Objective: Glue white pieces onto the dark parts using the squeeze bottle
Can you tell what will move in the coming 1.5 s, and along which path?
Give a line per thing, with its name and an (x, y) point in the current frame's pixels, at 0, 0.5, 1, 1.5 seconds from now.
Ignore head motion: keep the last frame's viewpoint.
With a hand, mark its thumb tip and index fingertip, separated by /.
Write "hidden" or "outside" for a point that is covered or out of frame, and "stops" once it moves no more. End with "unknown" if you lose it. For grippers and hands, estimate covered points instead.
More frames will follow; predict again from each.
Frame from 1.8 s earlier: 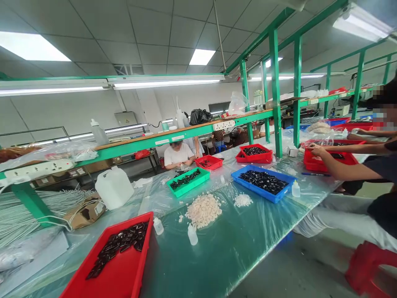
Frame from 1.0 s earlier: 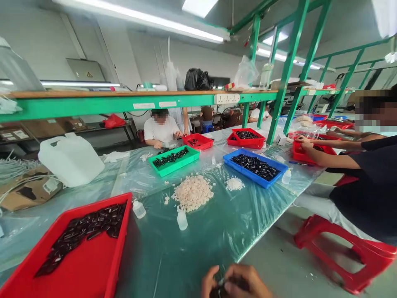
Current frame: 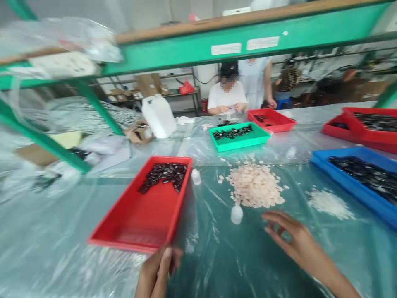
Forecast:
left hand: (169, 248)/(177, 263) (172, 182)/(170, 176) (223, 214)/(226, 211) (215, 216)/(221, 211)
right hand: (266, 226)/(262, 217) (232, 222)/(233, 211) (239, 211)/(236, 203) (240, 222)/(235, 209)

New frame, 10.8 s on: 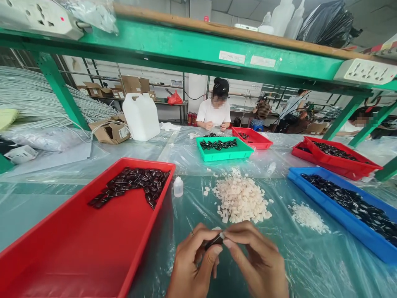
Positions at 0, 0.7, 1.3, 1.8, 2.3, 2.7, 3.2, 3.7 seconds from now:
dark plastic part: (213, 242) hidden hidden (203, 252) (209, 237) (215, 242) (217, 246) (221, 247)
tiny white plastic piece: hidden hidden hidden (268, 214) (222, 234) (224, 238) (224, 239) hidden
right hand: (225, 241)/(222, 240) (295, 216)/(289, 210) unknown

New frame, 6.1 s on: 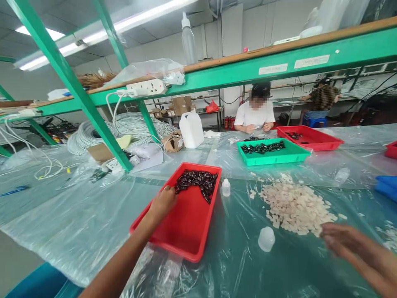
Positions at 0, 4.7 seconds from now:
translucent squeeze bottle: (267, 238) (317, 248)
left hand: (181, 197)/(179, 192) (261, 225)/(264, 224)
right hand: (315, 241)/(309, 233) (310, 246)/(303, 223)

